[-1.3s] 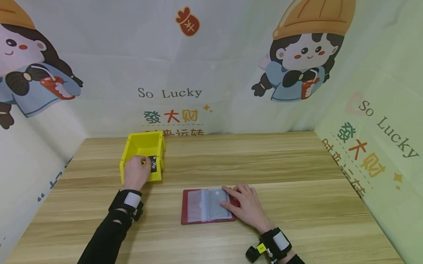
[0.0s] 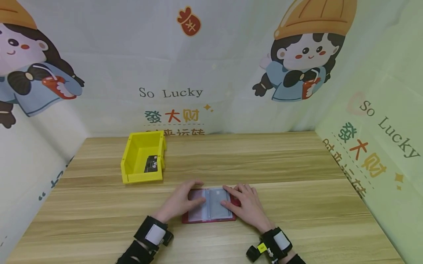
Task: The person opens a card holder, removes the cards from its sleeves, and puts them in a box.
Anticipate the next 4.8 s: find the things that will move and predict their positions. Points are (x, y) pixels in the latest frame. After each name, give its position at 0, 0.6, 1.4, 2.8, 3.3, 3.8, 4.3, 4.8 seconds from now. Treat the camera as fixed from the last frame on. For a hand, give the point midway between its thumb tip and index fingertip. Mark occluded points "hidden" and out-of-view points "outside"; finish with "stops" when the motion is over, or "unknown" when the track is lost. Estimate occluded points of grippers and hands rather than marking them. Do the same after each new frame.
left hand: (201, 187) (201, 188) (199, 192) (197, 182) (195, 179) (197, 189) stops
right hand: (217, 191) (217, 190) (214, 190) (211, 192) (205, 192) (204, 199) (212, 191) (219, 190)

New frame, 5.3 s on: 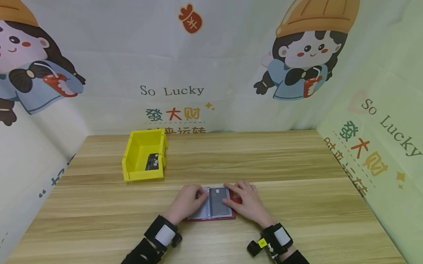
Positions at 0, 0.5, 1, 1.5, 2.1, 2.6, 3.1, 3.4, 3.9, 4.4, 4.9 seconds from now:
black chip card: (219, 202) (219, 202) (218, 202) (218, 202) (216, 202) (212, 201) (205, 200) (201, 196) (189, 183) (164, 165) (153, 153)
left hand: (203, 191) (205, 193) (205, 194) (205, 193) (203, 193) (199, 192) (196, 189) (193, 185) (180, 172) (158, 155) (145, 145)

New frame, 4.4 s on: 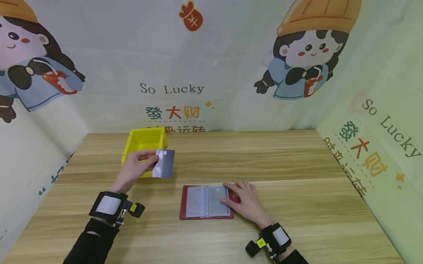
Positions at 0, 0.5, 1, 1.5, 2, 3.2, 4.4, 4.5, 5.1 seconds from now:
black chip card: (163, 164) (152, 151) (148, 150) (151, 156) (152, 158) stops
left hand: (158, 153) (145, 144) (142, 147) (145, 152) (148, 156) (151, 156) (195, 182) (196, 182) (198, 189)

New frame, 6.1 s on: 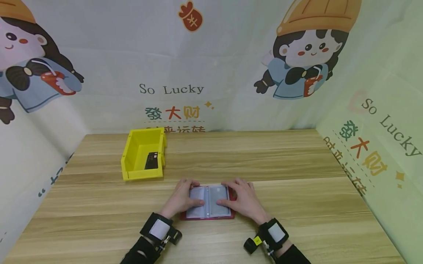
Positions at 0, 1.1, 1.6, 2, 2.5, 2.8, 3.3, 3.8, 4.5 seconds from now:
left hand: (198, 190) (198, 189) (193, 184) (191, 179) (193, 183) (192, 184) (196, 188) (202, 189) (203, 191)
right hand: (214, 189) (215, 195) (211, 192) (206, 191) (202, 196) (208, 192) (215, 188) stops

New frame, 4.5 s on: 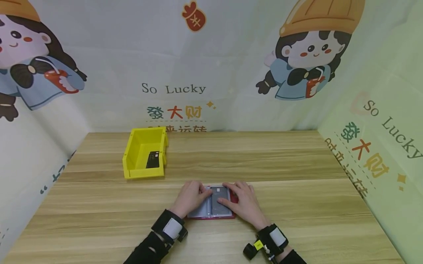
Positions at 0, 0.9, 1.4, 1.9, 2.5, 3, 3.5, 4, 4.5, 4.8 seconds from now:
black chip card: (220, 201) (219, 201) (218, 201) (218, 201) (215, 201) (211, 201) (201, 196) (192, 187) (181, 172) (170, 162)
left hand: (204, 190) (205, 191) (204, 192) (204, 192) (200, 191) (200, 193) (195, 187) (186, 176) (175, 163) (165, 155)

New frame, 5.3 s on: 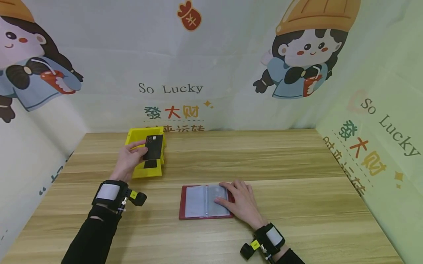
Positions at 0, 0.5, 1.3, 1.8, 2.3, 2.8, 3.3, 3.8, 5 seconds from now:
black chip card: (153, 147) (148, 142) (150, 156) stops
left hand: (147, 144) (141, 139) (148, 151) (154, 156) (155, 157) (157, 147) (196, 184) (199, 194) (197, 191)

